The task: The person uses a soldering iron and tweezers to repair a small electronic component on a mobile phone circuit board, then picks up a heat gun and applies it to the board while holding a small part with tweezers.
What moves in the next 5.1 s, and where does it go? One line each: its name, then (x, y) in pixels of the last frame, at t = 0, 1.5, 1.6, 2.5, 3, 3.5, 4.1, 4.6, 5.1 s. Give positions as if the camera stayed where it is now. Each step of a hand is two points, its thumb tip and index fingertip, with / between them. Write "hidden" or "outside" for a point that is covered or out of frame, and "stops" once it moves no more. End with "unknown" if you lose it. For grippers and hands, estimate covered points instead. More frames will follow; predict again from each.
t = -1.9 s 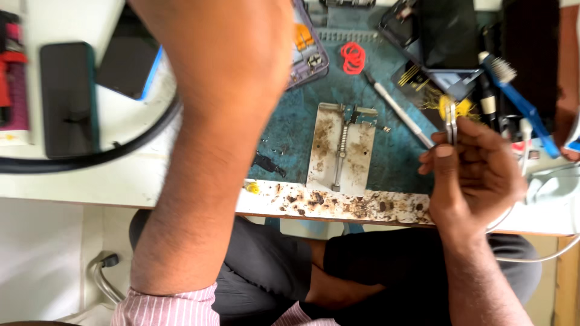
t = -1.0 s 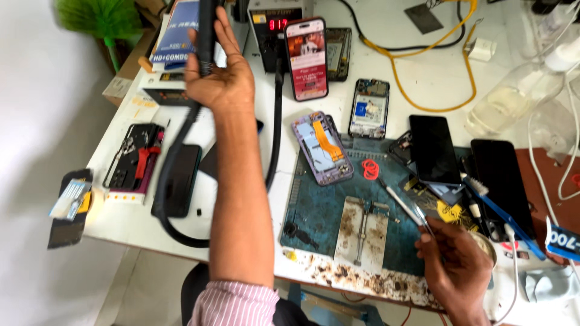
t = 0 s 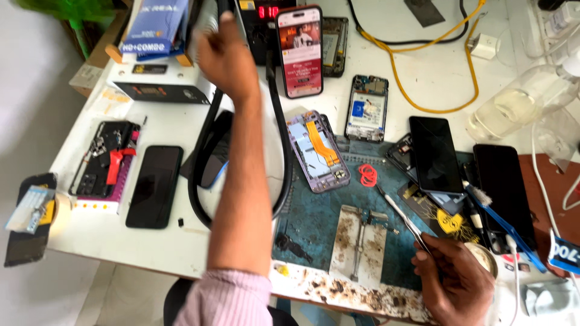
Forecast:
curved metal tweezers: (421, 243) (417, 241) (422, 245) (432, 256) (422, 271) (385, 259) (391, 260) stops
silver craft knife: (399, 213) (399, 213) (399, 213) (399, 213) (399, 213) (399, 213) (399, 213) (420, 202) (423, 237)
right hand: (423, 253)/(427, 237) (420, 252)/(426, 237) (422, 252)/(428, 234) (417, 253)/(425, 238) (408, 261)/(411, 255) (388, 281)/(387, 256) (410, 223)/(407, 211) (416, 219)/(420, 209) (428, 235)/(428, 239)

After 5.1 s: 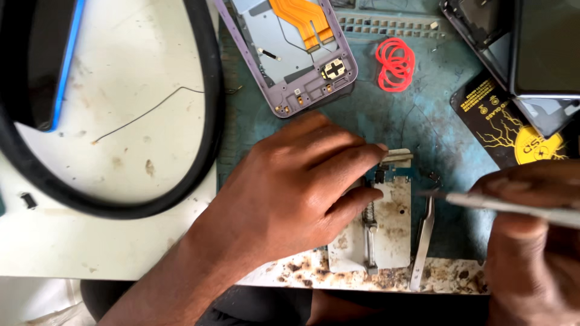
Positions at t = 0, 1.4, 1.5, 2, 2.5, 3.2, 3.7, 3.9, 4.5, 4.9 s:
silver craft knife: (512, 207) (485, 215) (491, 213) (500, 212) (497, 215) (522, 212) (514, 189) (511, 203) (501, 218) (505, 214)
left hand: (374, 200)/(377, 158) (371, 199)/(375, 154) (372, 199)/(376, 153) (373, 200)/(379, 152) (372, 199)/(379, 151) (372, 195)/(376, 152) (371, 198)/(376, 152) (372, 198)/(376, 153) (368, 195)/(381, 153) (356, 168)/(373, 153)
right hand: (527, 208)/(514, 195) (467, 216)/(492, 208) (477, 212)/(505, 205) (488, 217)/(515, 213) (483, 217)/(511, 216) (502, 209)/(527, 205) (508, 201)/(518, 196) (502, 206)/(511, 201) (477, 214)/(499, 216) (473, 203)/(494, 205)

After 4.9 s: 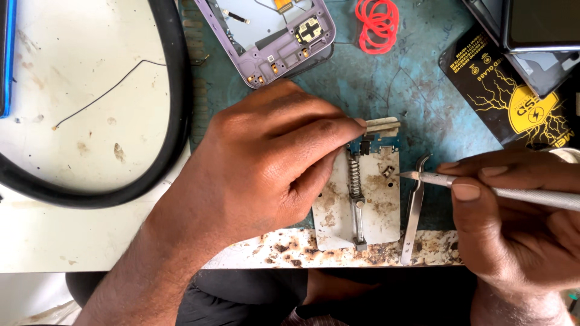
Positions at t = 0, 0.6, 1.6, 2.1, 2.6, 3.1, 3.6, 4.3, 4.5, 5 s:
curved metal tweezers: (414, 212) (414, 212) (414, 212) (439, 210) (410, 203) (376, 195) (342, 186) (327, 173) stops
silver craft knife: (503, 191) (503, 192) (509, 213) (539, 168) (527, 177) (515, 187) (504, 195) (486, 225) (482, 227) (480, 226)
left hand: (339, 150)/(354, 133) (346, 156)/(355, 137) (369, 219)/(366, 207) (426, 258)/(411, 228) (471, 255)/(479, 233) (461, 277)/(480, 248) (344, 197)/(353, 185) (337, 183)/(347, 177) (341, 185)/(351, 180) (338, 184)/(347, 178)
right hand: (468, 180)/(491, 181) (467, 179)/(492, 185) (470, 189)/(501, 199) (492, 189)/(514, 195) (500, 213)/(511, 214) (506, 215)/(508, 209) (494, 203)/(490, 195) (449, 207)/(465, 203) (446, 208)/(449, 204) (442, 206)/(446, 198)

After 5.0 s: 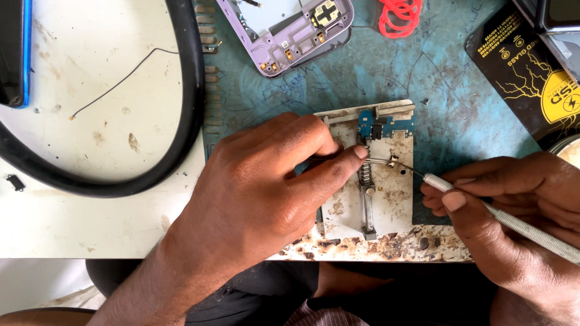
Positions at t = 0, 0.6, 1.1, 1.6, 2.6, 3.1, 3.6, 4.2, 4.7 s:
left hand: (349, 169)/(358, 163) (351, 168)/(349, 165) (353, 170)/(342, 172) (354, 170)/(344, 171) (352, 170)/(347, 170) (351, 171)/(348, 168) (354, 168)/(342, 172) (355, 170)/(335, 176) unknown
right hand: (458, 193)/(463, 185) (457, 194)/(466, 187) (458, 194)/(472, 186) (457, 196)/(469, 185) (461, 192)/(469, 184) (463, 192)/(474, 180) stops

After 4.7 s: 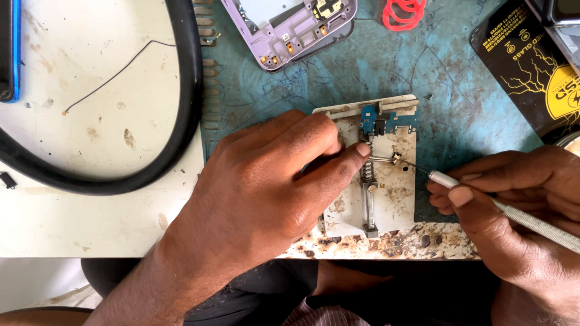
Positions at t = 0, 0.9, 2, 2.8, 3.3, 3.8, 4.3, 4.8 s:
right hand: (466, 187)/(481, 179) (463, 186)/(476, 182) (463, 188)/(479, 184) (463, 193)/(480, 185) (464, 192)/(480, 183) (462, 193)/(481, 186) (454, 196)/(475, 186) (452, 189)/(478, 178)

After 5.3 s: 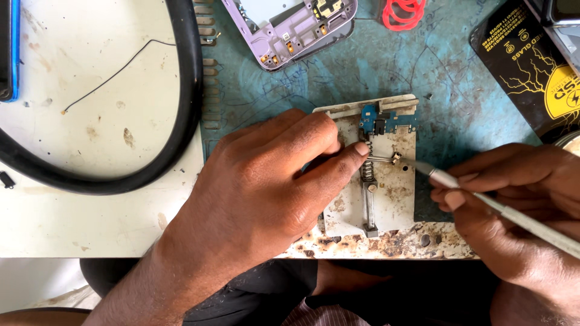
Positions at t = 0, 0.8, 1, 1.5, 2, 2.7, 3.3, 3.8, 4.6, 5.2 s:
silver craft knife: (498, 208) (498, 216) (507, 206) (502, 206) (507, 209) (489, 232) (488, 240) (490, 229) (490, 233) (488, 233)
right hand: (454, 188)/(476, 178) (451, 198)/(461, 191) (473, 186)/(485, 172) (482, 184)/(497, 180) (484, 189)/(497, 186) (444, 216)/(450, 195) (435, 226)/(453, 191) (443, 218)/(462, 184) (454, 209)/(448, 197) (452, 217)/(453, 193)

